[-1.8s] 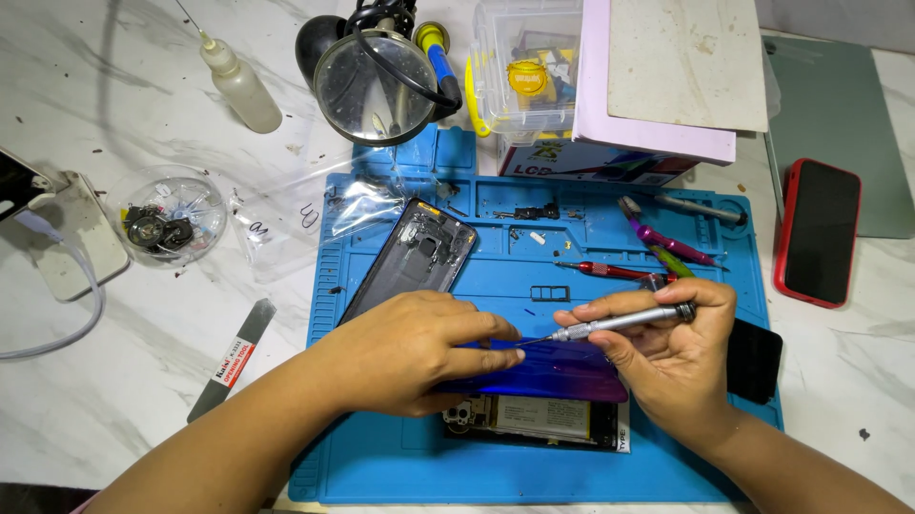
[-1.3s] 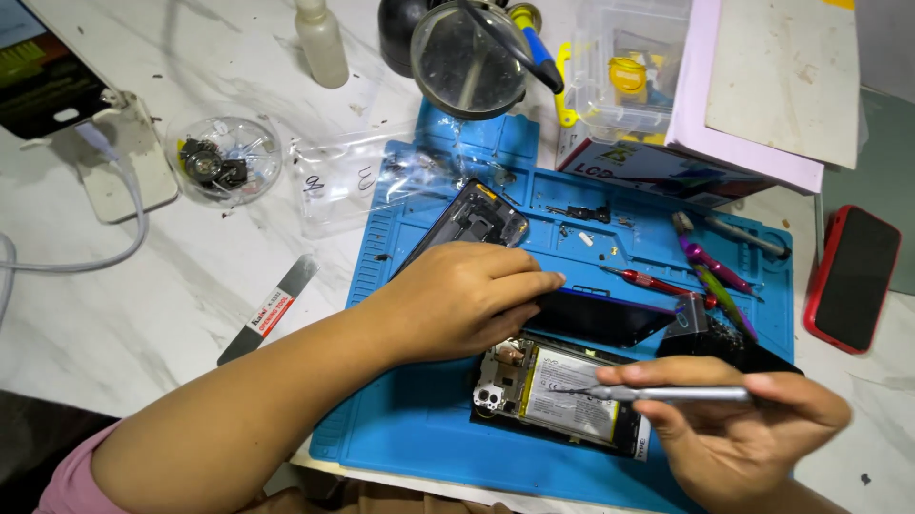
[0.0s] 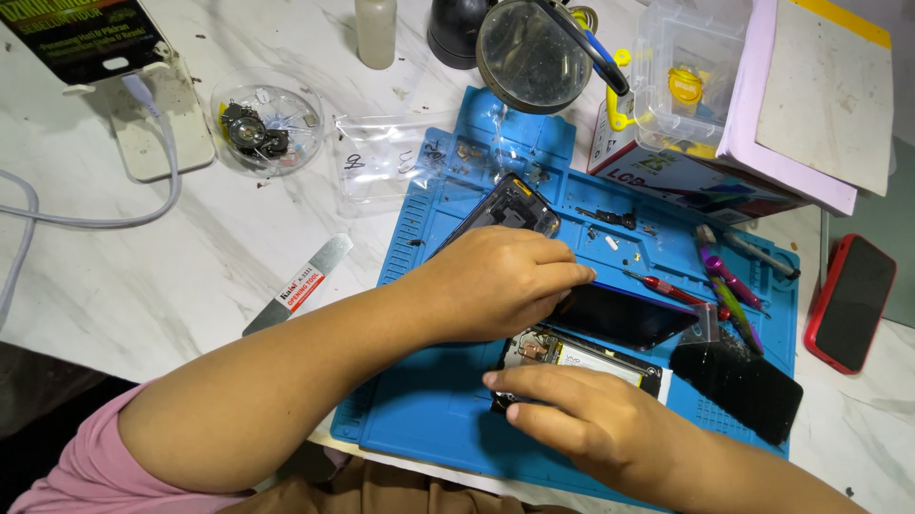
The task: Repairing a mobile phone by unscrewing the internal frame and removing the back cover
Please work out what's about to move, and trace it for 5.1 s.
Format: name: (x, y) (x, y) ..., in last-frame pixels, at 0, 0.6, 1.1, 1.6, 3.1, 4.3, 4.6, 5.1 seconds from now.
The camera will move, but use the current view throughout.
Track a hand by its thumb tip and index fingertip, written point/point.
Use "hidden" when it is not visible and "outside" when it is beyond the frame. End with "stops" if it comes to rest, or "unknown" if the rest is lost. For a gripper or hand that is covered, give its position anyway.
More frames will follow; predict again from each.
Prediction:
silver precision screwdriver: (506, 401) (525, 397) (544, 402) (528, 395) (536, 385) (697, 326) stops
blue-purple Vivo back cover: (612, 313) (611, 312) (612, 313) (611, 313) (613, 316) (610, 363) stops
left hand: (570, 287)/(589, 280) (568, 286)/(586, 281) (566, 289)/(590, 280) (564, 286)/(592, 280) (565, 287)/(593, 282) (558, 380)/(580, 349) (562, 380)/(579, 346) (553, 377)/(580, 345)
right hand: (527, 423)/(516, 409) (515, 402)/(530, 396) (537, 422)/(530, 412) (546, 416)/(536, 404) (512, 414)/(548, 398) (654, 340)/(715, 313) (651, 338)/(703, 310) (651, 338)/(703, 309)

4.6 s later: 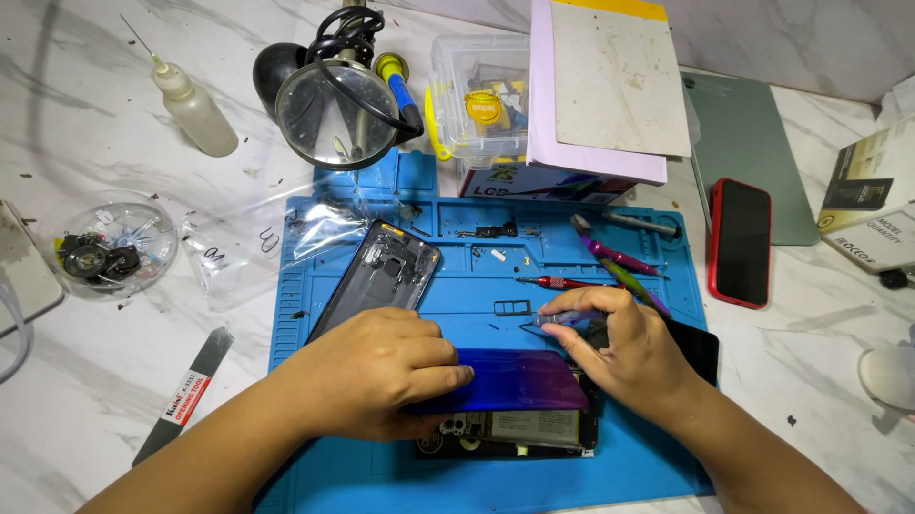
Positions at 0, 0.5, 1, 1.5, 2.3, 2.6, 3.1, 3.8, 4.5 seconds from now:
silver precision screwdriver: (572, 318) (571, 320) (586, 319) (540, 392) (497, 399) (497, 407) (493, 455) (482, 453) (457, 444)
blue-purple Vivo back cover: (497, 381) (496, 381) (495, 376) (491, 338) stops
left hand: (457, 414)/(465, 375) (450, 412)/(465, 374) (448, 402)/(462, 366) (440, 328)/(456, 314) (436, 328)/(452, 322) (437, 330)/(454, 320) (439, 331)/(454, 319) (438, 330)/(455, 322) (438, 338)/(455, 328)
right hand: (544, 341)/(574, 304) (545, 341)/(574, 303) (562, 338)/(610, 310) (520, 425)/(574, 376) (482, 426)/(520, 383) (481, 437)/(518, 396) (504, 461)/(467, 437) (466, 459)/(494, 465) (446, 453)/(466, 451)

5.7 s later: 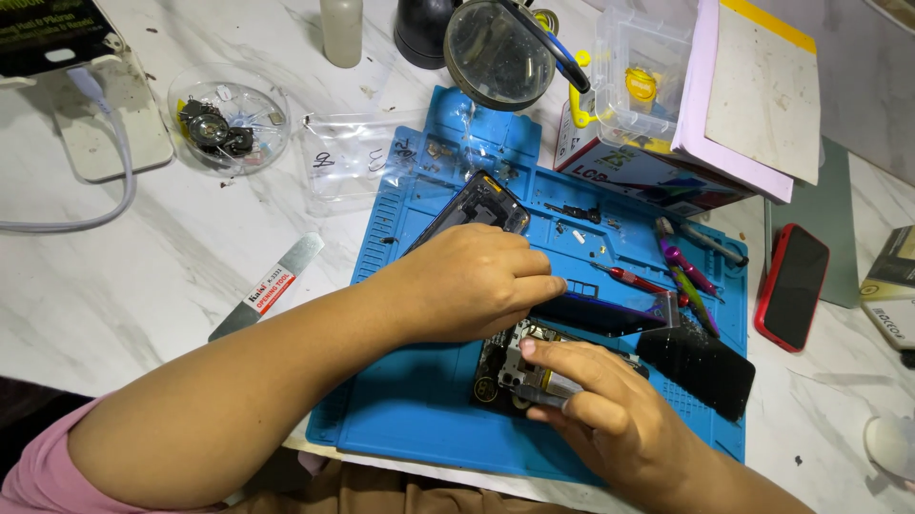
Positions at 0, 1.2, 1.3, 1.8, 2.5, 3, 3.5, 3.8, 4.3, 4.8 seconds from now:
silver precision screwdriver: (543, 397) (653, 392) (698, 387) (752, 368) (757, 377) (734, 373) (754, 360) (670, 382) (581, 392) (558, 392)
blue-purple Vivo back cover: (583, 311) (593, 308) (590, 306) (604, 299) (598, 298) (604, 299) (614, 304) (610, 306) (597, 308) (595, 311)
right hand: (533, 407)/(576, 405) (625, 414)/(714, 402) (659, 401)/(762, 399) (703, 369)/(767, 350) (707, 374)/(773, 363) (701, 379)/(754, 369) (716, 356)/(734, 340) (647, 409)/(724, 391) (552, 408)/(604, 388) (542, 410)/(584, 393)

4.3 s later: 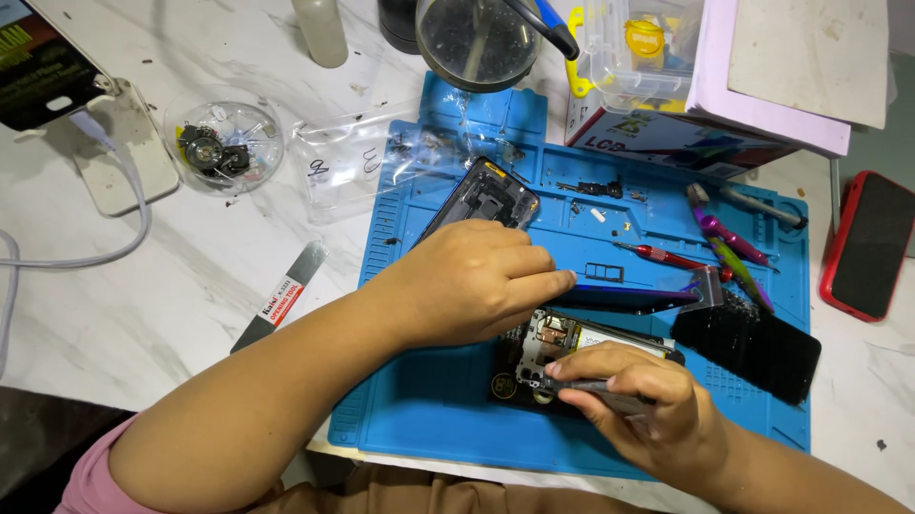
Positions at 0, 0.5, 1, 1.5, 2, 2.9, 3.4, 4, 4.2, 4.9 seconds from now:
silver precision screwdriver: (593, 390) (567, 391) (546, 411) (797, 379) (693, 283) (704, 273) (704, 276) (708, 272) (715, 270) (749, 267)
blue-purple Vivo back cover: (608, 297) (606, 300) (604, 299) (599, 336) (608, 341) (579, 327) (567, 322) (596, 298) (595, 286) (598, 293)
left hand: (551, 289)/(563, 282) (547, 285)/(561, 281) (550, 288)/(562, 283) (534, 362)/(554, 335) (555, 366)/(560, 348) (539, 363)/(548, 340) (491, 382)/(573, 299) (550, 316)/(557, 282) (551, 304)/(548, 274) (552, 327)/(552, 292)
right hand: (565, 406)/(616, 386) (553, 409)/(591, 393) (526, 406)/(557, 415) (728, 381)/outside (653, 297)/(714, 270) (665, 280)/(724, 263) (667, 281)/(729, 262) (676, 277)/(740, 262) (686, 269)/(749, 257) (781, 271)/(760, 258)

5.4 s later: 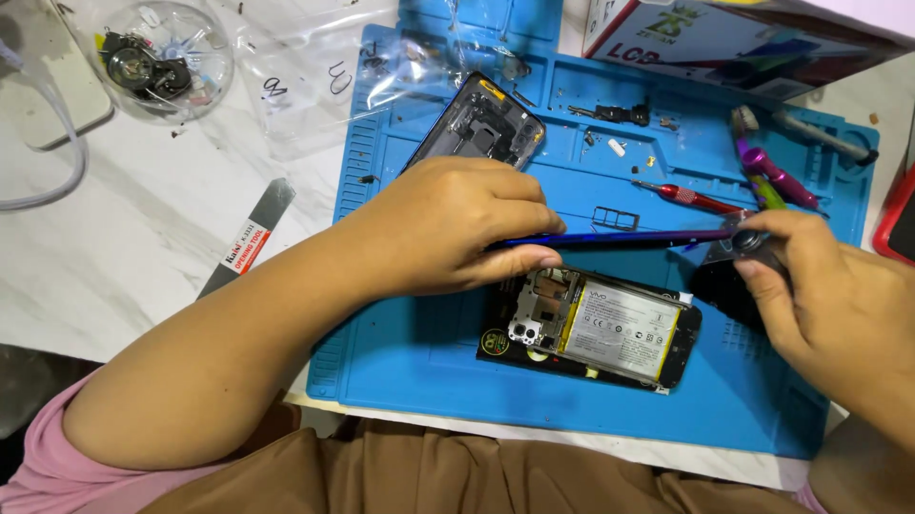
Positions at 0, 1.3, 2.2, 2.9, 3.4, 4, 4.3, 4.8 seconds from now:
silver precision screwdriver: (752, 246) (699, 257) hidden hidden (709, 299) stops
blue-purple Vivo back cover: (612, 238) (607, 240) (614, 240) (612, 249) (625, 281) (597, 303) (574, 321) (572, 321)
opened phone with exposed battery: (603, 326) (603, 326) (584, 326) (571, 344) (571, 344) (571, 344) (571, 344) hidden
left hand: (554, 260)/(555, 230) (524, 246)/(561, 230) (526, 252)/(560, 232) (535, 244)/(567, 234) (570, 273)/(594, 270) (578, 318)/(589, 316) (520, 404)/(592, 295) (498, 354)/(586, 258)
right hand: (750, 260)/(756, 218) (705, 311)/(698, 283) (609, 353)/(631, 303) (675, 320)/(699, 301) (690, 372)/(661, 248) (626, 368)/(615, 269) (601, 375)/(607, 271) (588, 377)/(616, 277)

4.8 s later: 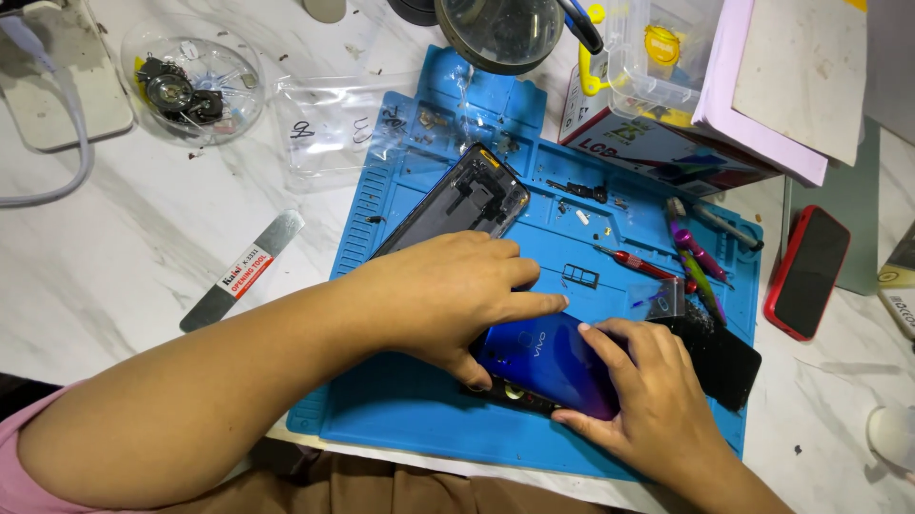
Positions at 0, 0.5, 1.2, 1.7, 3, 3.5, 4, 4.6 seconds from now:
blue-purple Vivo back cover: (546, 363) (555, 366) (561, 368) (563, 365) (575, 368) (585, 370) (630, 386) (625, 385)
small clear zip bag: (659, 300) (659, 300) (659, 300) (659, 300) (659, 300) (652, 300) (684, 287) (591, 306)
left hand: (480, 392)/(563, 306) (489, 389)/(575, 316) (488, 392)/(577, 314) (482, 389)/(565, 317) (485, 395)/(551, 320) (497, 415)/(563, 320) (565, 320)/(590, 292) (581, 314)/(576, 291)
right hand: (555, 418)/(583, 326) (565, 423)/(599, 334) (591, 428)/(612, 345) (596, 430)/(631, 350) (682, 350)/(693, 321) (665, 312)/(691, 274) (705, 303)/(715, 285) (618, 319)/(611, 324)

